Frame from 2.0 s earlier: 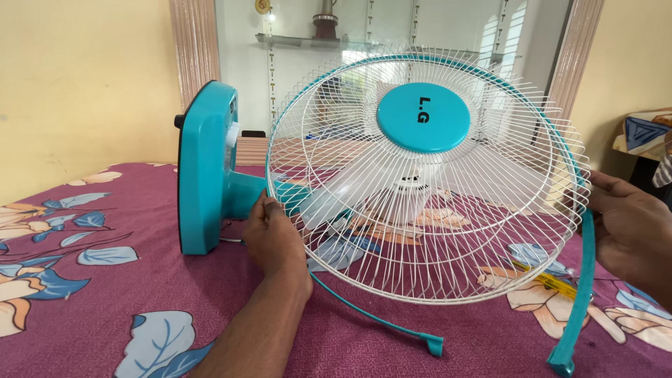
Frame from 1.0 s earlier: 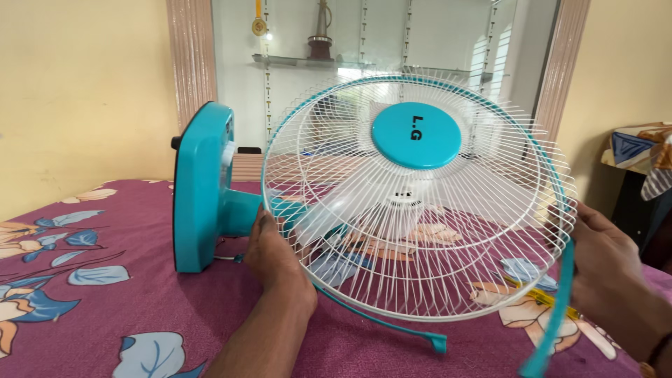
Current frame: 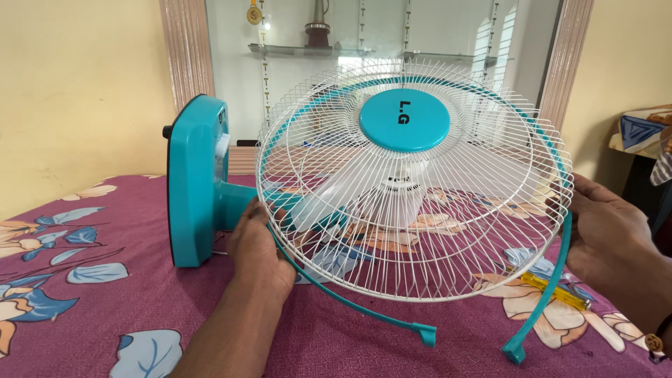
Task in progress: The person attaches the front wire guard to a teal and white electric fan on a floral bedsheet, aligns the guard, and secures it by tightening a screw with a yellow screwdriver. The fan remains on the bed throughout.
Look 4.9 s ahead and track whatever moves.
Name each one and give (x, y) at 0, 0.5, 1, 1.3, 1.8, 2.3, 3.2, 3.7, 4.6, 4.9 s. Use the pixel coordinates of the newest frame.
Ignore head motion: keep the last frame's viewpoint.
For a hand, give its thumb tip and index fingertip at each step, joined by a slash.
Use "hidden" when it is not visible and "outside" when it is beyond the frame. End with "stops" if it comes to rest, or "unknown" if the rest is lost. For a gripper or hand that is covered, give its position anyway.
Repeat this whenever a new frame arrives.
white wire front guard with teal cap: (408, 169) (408, 170) (410, 170) (410, 170) (412, 172) (411, 173) (410, 172) (405, 159) (401, 143) (399, 143)
teal plastic rim band: (568, 214) (568, 215) (569, 218) (570, 217) (572, 219) (574, 220) (570, 225) (555, 211) (488, 234) (487, 233)
left hand: (259, 210)/(266, 197) (256, 206)/(256, 193) (261, 204)/(264, 185) (259, 204)/(260, 189) (259, 203)/(260, 193) (258, 209)/(265, 201) (254, 207)/(270, 222) (259, 206)/(275, 213) (321, 198)/(279, 220) (341, 201)/(278, 230)
right hand: (574, 186)/(555, 177) (571, 184)/(555, 176) (571, 187)/(558, 180) (571, 187)/(558, 179) (576, 190)/(563, 183) (580, 190)/(569, 185) (577, 196)/(567, 186) (564, 186)/(552, 170) (582, 166)/(569, 175) (564, 179)/(535, 184)

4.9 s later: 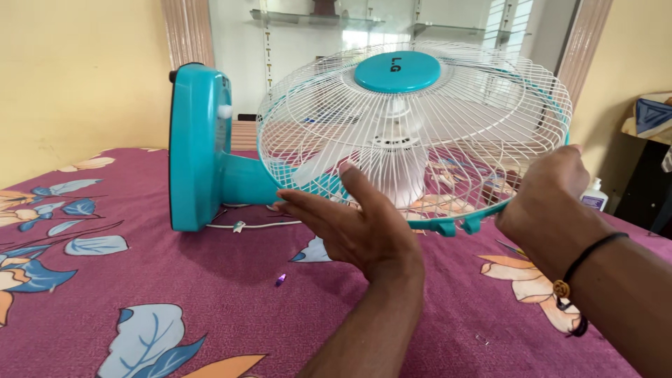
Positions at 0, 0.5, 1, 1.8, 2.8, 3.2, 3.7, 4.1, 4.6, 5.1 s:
white wire front guard with teal cap: (407, 113) (401, 105) (397, 101) (391, 103) (393, 103) (396, 101) (400, 101) stops
teal plastic rim band: (496, 209) (496, 186) (484, 178) (489, 180) (501, 183) (508, 186) (565, 124) (581, 132) (569, 156) (582, 156)
left hand: (345, 172)/(279, 202) (327, 189)/(282, 182) (337, 176)/(308, 190) (368, 180)/(310, 188) (380, 179)/(307, 170) (388, 186)/(300, 172) (379, 187)/(311, 164) (377, 187)/(302, 167) (374, 190)/(293, 169) (369, 186)/(283, 178)
right hand: (578, 154)/(545, 161) (548, 149)/(515, 149) (548, 144)/(516, 147) (533, 125)/(538, 137) (528, 145)/(534, 133) (535, 146)/(542, 131) (570, 140)/(559, 135) (581, 131)/(577, 145) (574, 167)/(566, 155) (583, 157)/(554, 169)

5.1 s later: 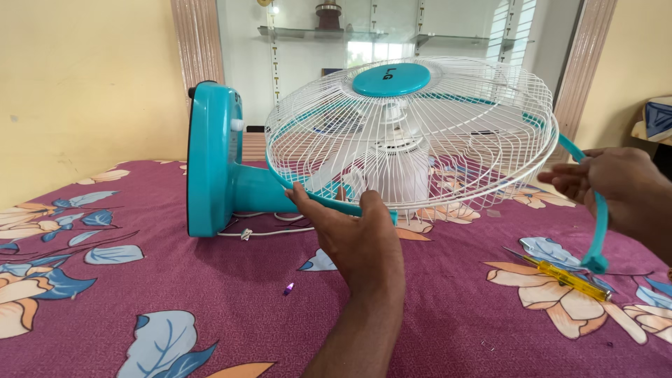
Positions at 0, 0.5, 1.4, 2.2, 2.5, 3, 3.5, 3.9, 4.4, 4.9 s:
teal plastic rim band: (583, 161) (575, 146) (569, 133) (598, 128) (597, 133) (593, 133) (596, 137) (591, 141) (590, 147) (572, 158)
left hand: (372, 193)/(290, 187) (370, 195)/(289, 184) (359, 189)/(285, 184) (360, 191)/(282, 183) (358, 186)/(282, 183) (359, 188)/(280, 182) (356, 187)/(282, 183) (363, 191)/(282, 173) stops
right hand: (587, 160)/(558, 173) (583, 149)/(574, 155) (572, 129)/(556, 139) (608, 129)/(599, 125) (607, 135)/(595, 131) (602, 132)/(590, 131) (608, 139)/(596, 136) (602, 140)/(585, 148) (602, 147)/(585, 152) (573, 132)/(552, 154)

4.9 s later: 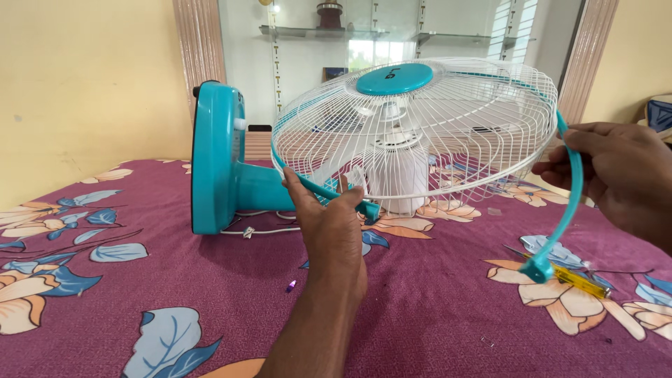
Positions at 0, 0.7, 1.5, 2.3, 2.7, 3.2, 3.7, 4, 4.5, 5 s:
teal plastic rim band: (574, 155) (553, 152) (554, 156) (557, 156) (558, 156) (559, 157) (560, 157) (559, 157) (560, 159) (571, 165)
left hand: (362, 190)/(285, 170) (346, 187)/(285, 166) (344, 187)/(285, 178) (348, 188)/(283, 173) (346, 187)/(283, 170) (344, 185)/(297, 167) (347, 189)/(285, 173) (346, 188)/(285, 173) stops
right hand: (575, 130)/(554, 152) (554, 128)/(541, 140) (556, 132)/(544, 145) (559, 135)/(548, 147) (558, 135)/(546, 147) (559, 137)/(547, 149) (561, 137)/(549, 149) (558, 139)/(549, 149) (560, 139)/(551, 150) (566, 141)/(557, 152)

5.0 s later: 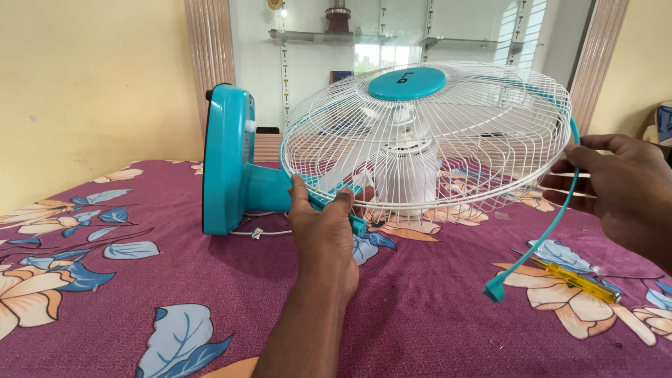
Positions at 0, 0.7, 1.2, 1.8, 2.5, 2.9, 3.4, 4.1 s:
teal plastic rim band: (576, 171) (584, 173) (591, 170) (597, 171) (594, 172) (590, 173) stops
right hand: (572, 147)/(563, 158) (582, 152)/(576, 156) (589, 148)/(582, 153) (593, 148)/(590, 150) (593, 149)/(590, 150) (587, 150)/(579, 155) stops

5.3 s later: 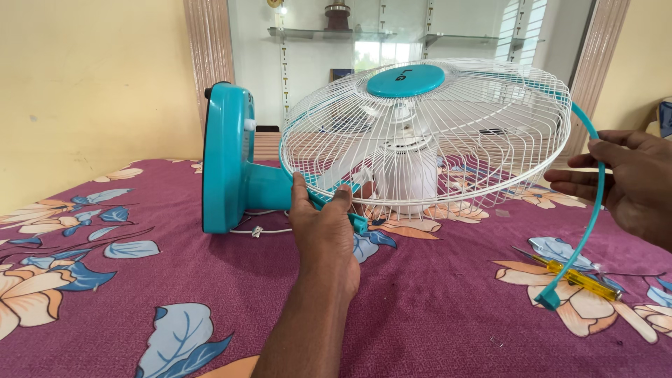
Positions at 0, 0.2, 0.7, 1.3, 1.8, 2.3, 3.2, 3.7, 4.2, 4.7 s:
white wire front guard with teal cap: (416, 117) (417, 116) (417, 116) (418, 117) (419, 118) (419, 118) (400, 120) (404, 116) (404, 118) (420, 125)
teal plastic rim band: (602, 167) (604, 167) (607, 171) (600, 171) (591, 172) (573, 167) (566, 168) (578, 165) (580, 173) (614, 175)
left hand: (346, 188)/(299, 178) (347, 187)/(299, 177) (347, 187)/(299, 177) (343, 187)/(296, 176) (340, 186)/(298, 177) (342, 187)/(301, 175) (335, 187)/(308, 169) (336, 191)/(318, 171) (332, 192)/(317, 170) (324, 200)/(315, 174)
right hand: (598, 140)/(592, 145) (601, 142)/(597, 145) (604, 147)/(601, 147) (599, 146)/(588, 159) (587, 146)/(579, 158) (575, 144)/(568, 153) (569, 146)/(560, 150) (579, 145)/(567, 146) (587, 154)/(580, 154) (599, 146)/(592, 145)

